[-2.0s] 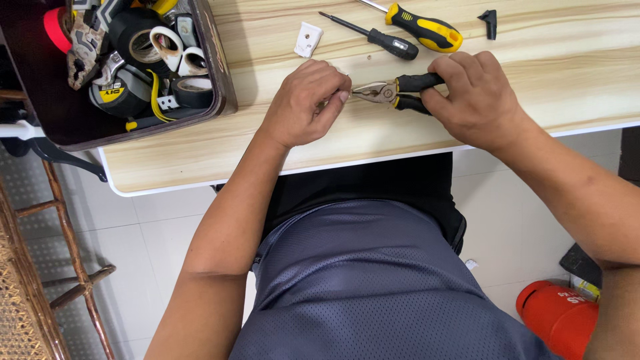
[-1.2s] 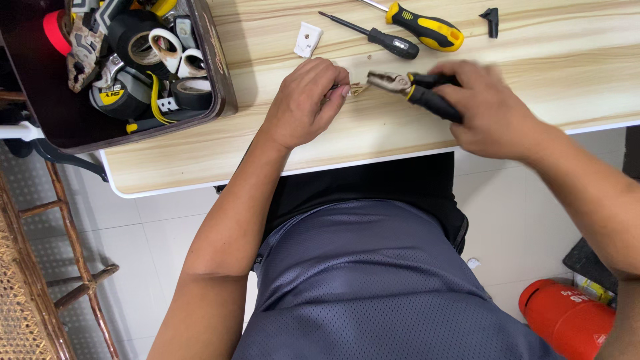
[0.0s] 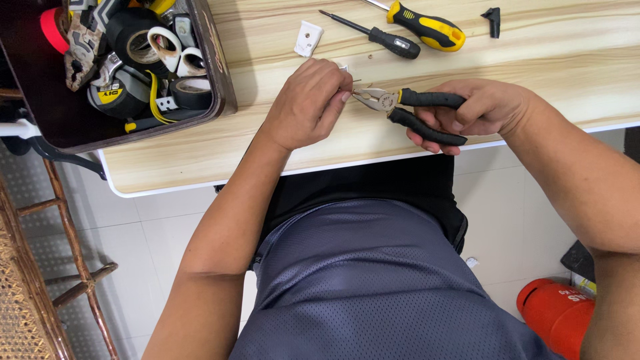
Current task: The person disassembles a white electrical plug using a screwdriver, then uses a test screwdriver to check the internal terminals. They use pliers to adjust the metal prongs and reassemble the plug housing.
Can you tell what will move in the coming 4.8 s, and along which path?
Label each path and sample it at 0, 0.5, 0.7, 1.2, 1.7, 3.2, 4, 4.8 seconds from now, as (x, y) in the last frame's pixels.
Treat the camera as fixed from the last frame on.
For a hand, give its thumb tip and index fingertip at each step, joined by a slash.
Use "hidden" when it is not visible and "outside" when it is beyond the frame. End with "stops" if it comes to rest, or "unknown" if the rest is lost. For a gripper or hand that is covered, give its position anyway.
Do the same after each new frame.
black-handled combination pliers: (402, 106) (404, 102) (403, 93) (430, 82) (400, 110) (413, 81) (398, 109) (400, 103)
right hand: (460, 126)/(439, 125) (445, 126)/(430, 112) (439, 97)/(433, 97) (475, 125)/(437, 111) (464, 135)/(421, 136) (451, 89)/(437, 83) (460, 136)/(425, 135) (445, 131)/(428, 123)

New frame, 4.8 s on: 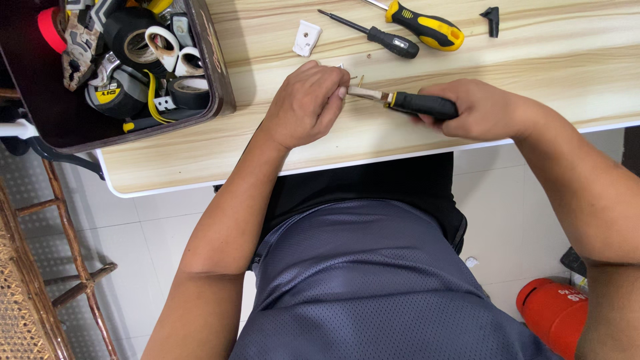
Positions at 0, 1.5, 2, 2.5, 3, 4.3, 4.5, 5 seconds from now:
black-handled combination pliers: (399, 101) (401, 105) (400, 103) (401, 97) (405, 82) (400, 104) (400, 101) (399, 90)
right hand: (444, 129)/(427, 121) (468, 120)/(431, 128) (465, 119)/(439, 120) (446, 114)/(432, 106) (450, 93)/(428, 83) (467, 121)/(435, 124) (462, 124)/(439, 123) (433, 92)/(431, 91)

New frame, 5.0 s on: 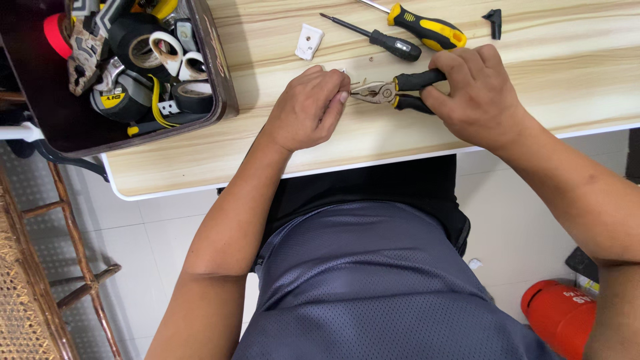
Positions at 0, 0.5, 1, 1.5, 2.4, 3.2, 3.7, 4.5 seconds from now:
black-handled combination pliers: (401, 92) (413, 104) (402, 110) (401, 104) (406, 83) (405, 108) (403, 98) (410, 73)
black cable with brass prong: (345, 94) (346, 89) (346, 93) (343, 95) (344, 88) (346, 93) (345, 91) (332, 75)
left hand: (342, 93)/(341, 93) (341, 87)/(340, 86) (343, 90)/(342, 89) (344, 93)/(342, 93) (342, 90)/(341, 89) (343, 91)/(347, 87) (343, 91)/(344, 90) (322, 62)/(325, 65)
right hand: (435, 95)/(433, 93) (471, 134)/(427, 126) (468, 126)/(431, 132) (466, 119)/(436, 124) (445, 93)/(429, 84) (473, 126)/(431, 131) (452, 128)/(438, 119) (427, 135)/(399, 107)

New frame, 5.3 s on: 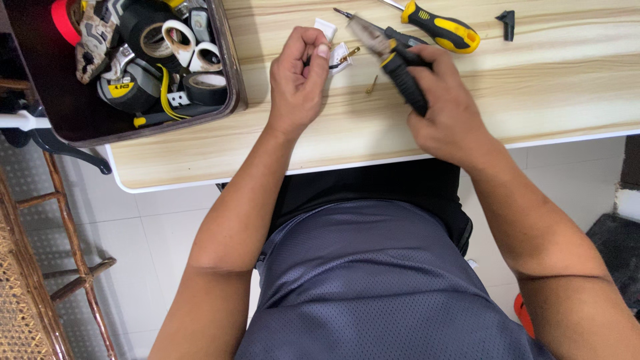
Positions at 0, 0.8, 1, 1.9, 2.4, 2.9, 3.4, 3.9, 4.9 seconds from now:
black-handled combination pliers: (394, 63) (430, 47) (396, 63) (365, 59) (358, 66) (353, 67) (355, 66) (377, 102) (374, 94)
black cable with brass prong: (337, 64) (338, 65) (338, 64) (329, 61) (326, 60) (327, 61) (329, 62) (352, 89) (352, 83)
left hand: (325, 47)/(328, 50) (327, 46)/(328, 51) (326, 47)/(327, 53) (326, 48)/(323, 47) (326, 47)/(323, 48) (328, 47)/(321, 52) (330, 48)/(326, 51) (357, 87)/(354, 81) (354, 81)/(349, 77)
right hand: (416, 108)/(404, 76) (420, 100)/(421, 81) (403, 113)/(394, 86) (394, 114)/(362, 85) (375, 123)/(357, 95) (368, 123)/(351, 95) (368, 117)/(363, 90) (376, 136)/(372, 104) (371, 125)/(373, 114)

